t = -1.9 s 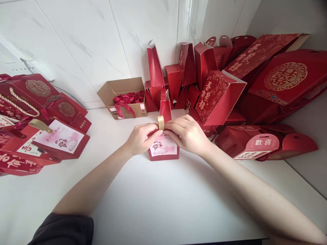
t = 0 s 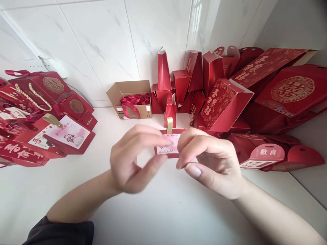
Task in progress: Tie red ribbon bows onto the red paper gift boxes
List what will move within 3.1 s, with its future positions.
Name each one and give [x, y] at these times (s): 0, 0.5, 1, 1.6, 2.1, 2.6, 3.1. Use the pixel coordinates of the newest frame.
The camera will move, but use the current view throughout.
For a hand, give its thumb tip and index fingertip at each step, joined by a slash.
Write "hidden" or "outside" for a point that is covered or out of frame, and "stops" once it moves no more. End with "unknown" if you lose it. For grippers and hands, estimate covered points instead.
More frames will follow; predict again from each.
left hand: [165, 152]/[174, 144] [170, 171]/[187, 172] unknown
right hand: [183, 168]/[184, 174] [175, 173]/[177, 177] [177, 177]/[176, 175] [178, 174]/[175, 173] [177, 173]/[172, 171] [185, 119]/[183, 114] [176, 130]/[173, 132]

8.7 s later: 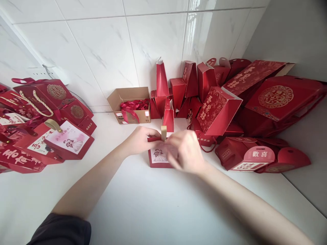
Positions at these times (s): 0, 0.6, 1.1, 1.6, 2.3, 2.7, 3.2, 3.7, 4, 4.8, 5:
red gift box with pink picture and gold handle: [161, 153] [165, 152] [166, 152] [166, 150] [162, 148] [162, 149] [162, 149] [168, 150] [168, 152] [168, 152] [165, 152]
left hand: [165, 143]/[165, 143] [165, 142]/[165, 144] [169, 142]/[171, 140] [165, 133]/[162, 142] [163, 132]/[160, 138] [162, 132]/[156, 139] [161, 131]/[155, 138] [165, 136]/[163, 142] [167, 141]/[166, 142] [169, 140]/[168, 141] [167, 138]/[166, 141]
right hand: [164, 153]/[160, 152] [169, 140]/[170, 143] [174, 134]/[169, 135] [173, 133]/[170, 128] [172, 133]/[171, 127] [171, 138]/[164, 134] [171, 138]/[163, 133] [173, 133]/[172, 131] [169, 138]/[171, 139] [174, 136]/[166, 134] [175, 136]/[166, 129]

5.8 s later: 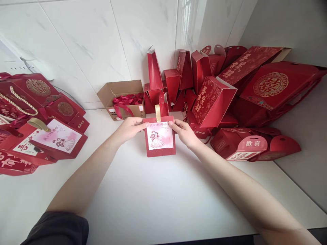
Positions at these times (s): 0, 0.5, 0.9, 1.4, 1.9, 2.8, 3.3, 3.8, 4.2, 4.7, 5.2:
red gift box with pink picture and gold handle: [160, 137] [154, 142] [159, 137] [158, 141] [156, 143] [67, 174] [39, 174] outside stops
red satin ribbon: hidden hidden hidden hidden hidden hidden hidden hidden hidden [122, 109] [141, 122]
left hand: [151, 123]/[153, 124] [151, 124]/[146, 120] [151, 119]/[158, 131] [158, 131]/[159, 128] [159, 131]/[159, 132] [72, 163]/[49, 172] unknown
right hand: [169, 122]/[167, 127] [164, 128]/[166, 133] [158, 142]/[152, 136] [166, 126]/[164, 126] [162, 130]/[162, 133] [159, 142]/[159, 139] [157, 145]/[157, 143] [157, 145]/[155, 143] [158, 144]/[155, 143] [158, 143]/[155, 145] [159, 133]/[157, 135]

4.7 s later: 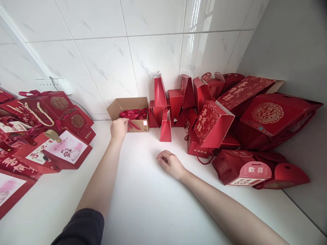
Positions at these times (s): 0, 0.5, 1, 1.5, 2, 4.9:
red satin ribbon: [129, 122] [146, 143] [185, 152] [200, 148] [178, 159] [147, 128]
left hand: [128, 122]/[129, 120] [150, 132]/[152, 134] [174, 154]/[173, 156] [166, 160]/[164, 162] [177, 156]/[172, 162] [147, 122]/[143, 128]
right hand: [161, 159]/[158, 161] [162, 150]/[160, 151] [193, 152]/[196, 158] [264, 135]/[263, 143] [187, 154]/[184, 157] unknown

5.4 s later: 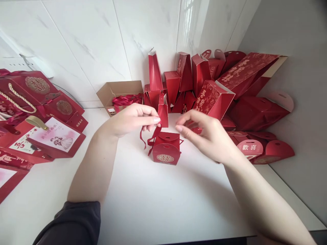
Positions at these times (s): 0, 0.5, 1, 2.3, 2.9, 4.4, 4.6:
red satin ribbon: [156, 129] [176, 140] [178, 156] [178, 159] [184, 165] [199, 142] [203, 139]
left hand: [161, 120]/[157, 127] [176, 136]/[169, 144] [171, 147]/[165, 151] [177, 149]/[164, 151] [171, 133]/[159, 137] [168, 147]/[164, 139] [163, 148]/[161, 147]
right hand: [177, 133]/[177, 132] [176, 139]/[180, 150] [198, 178]/[190, 179] [173, 165]/[172, 168] [236, 240]/[227, 225] [196, 127]/[198, 133] [203, 120]/[204, 123]

